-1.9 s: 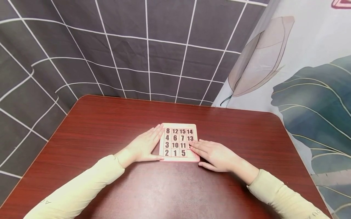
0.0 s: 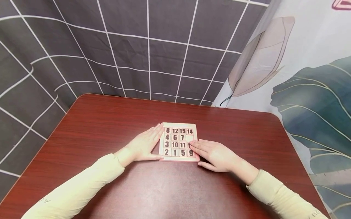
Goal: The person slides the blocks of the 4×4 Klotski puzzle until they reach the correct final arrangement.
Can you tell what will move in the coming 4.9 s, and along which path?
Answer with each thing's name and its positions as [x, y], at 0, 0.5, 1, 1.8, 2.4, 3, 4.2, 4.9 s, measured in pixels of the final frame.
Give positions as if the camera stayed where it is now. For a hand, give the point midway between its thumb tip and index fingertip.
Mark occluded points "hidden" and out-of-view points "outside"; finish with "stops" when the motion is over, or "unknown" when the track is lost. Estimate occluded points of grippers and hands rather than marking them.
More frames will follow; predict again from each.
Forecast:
number 15 tile: [183, 131] [183, 131] [183, 131] [183, 131] [189, 131] hidden hidden [190, 131]
number 12 tile: [175, 131] [175, 131] [175, 131] [175, 131] [175, 131] [178, 131] hidden [183, 131]
number 8 tile: [168, 130] [168, 130] [168, 130] [168, 130] [168, 130] [168, 130] [174, 131] [175, 131]
right hand: [196, 156] [194, 141] [195, 149] [189, 141] [190, 141] [183, 140] [178, 138] [173, 146]

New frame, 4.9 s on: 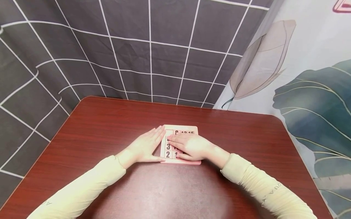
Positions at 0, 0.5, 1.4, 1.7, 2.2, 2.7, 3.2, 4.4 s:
number 3 tile: [168, 147] [168, 147] [168, 145] [168, 140] stops
number 2 tile: [168, 155] [168, 155] [168, 155] [168, 155] [168, 154] [168, 148] stops
number 1 tile: [176, 155] [176, 155] [176, 155] hidden hidden hidden [176, 155] [168, 155]
right hand: [175, 149] [174, 142] [174, 153] [174, 148] [175, 164] [175, 157] [181, 161] [190, 166]

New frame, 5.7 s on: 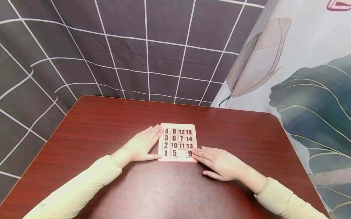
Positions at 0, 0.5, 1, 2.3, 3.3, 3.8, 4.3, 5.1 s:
number 9 tile: [190, 154] [182, 154] stops
number 13 tile: [190, 146] [190, 146] [190, 146] [190, 153] stops
number 14 tile: [189, 139] [189, 139] [189, 139] [189, 139] [190, 146] stops
right hand: [200, 165] [192, 166] [196, 156] [195, 148] [196, 143] [195, 144] [194, 147] [185, 140]

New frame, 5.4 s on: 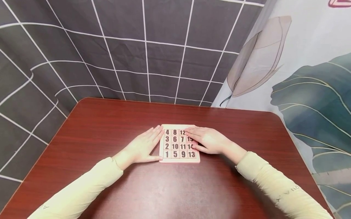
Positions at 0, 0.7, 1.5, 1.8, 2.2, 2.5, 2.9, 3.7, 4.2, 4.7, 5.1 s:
right hand: [191, 140] [189, 140] [177, 139] [181, 140] [183, 140] [175, 140] [174, 139] [173, 147] [172, 139] [172, 152] [173, 153]

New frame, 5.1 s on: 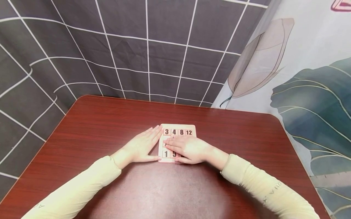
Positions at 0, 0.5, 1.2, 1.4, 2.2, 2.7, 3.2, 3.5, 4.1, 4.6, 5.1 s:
number 9 tile: hidden hidden hidden hidden hidden hidden [182, 155] [175, 154] stops
number 13 tile: hidden hidden hidden hidden hidden hidden hidden hidden [190, 155] [185, 155] [183, 155]
number 1 tile: [166, 154] [166, 154] [167, 147] stops
number 5 tile: [174, 155] [174, 155] [174, 155] [174, 155] [171, 154] [166, 154] stops
right hand: [172, 153] [171, 151] [173, 156] [172, 153] [177, 164] [177, 163] [188, 165] [182, 165] [198, 165] [195, 166] [195, 161]

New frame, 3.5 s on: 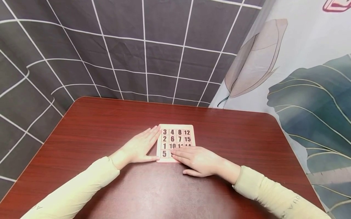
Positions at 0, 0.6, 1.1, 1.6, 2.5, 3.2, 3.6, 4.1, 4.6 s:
number 13 tile: hidden [189, 155] [183, 154] stops
number 14 tile: [188, 147] [188, 147] [188, 147] [188, 147] [189, 155] stops
number 15 tile: [188, 139] [188, 139] [188, 139] [188, 139] [188, 139] [188, 140] [188, 146] stops
right hand: [180, 164] [196, 164] [193, 165] [193, 160] [195, 166] [192, 150] [193, 157] [192, 149] [192, 144]

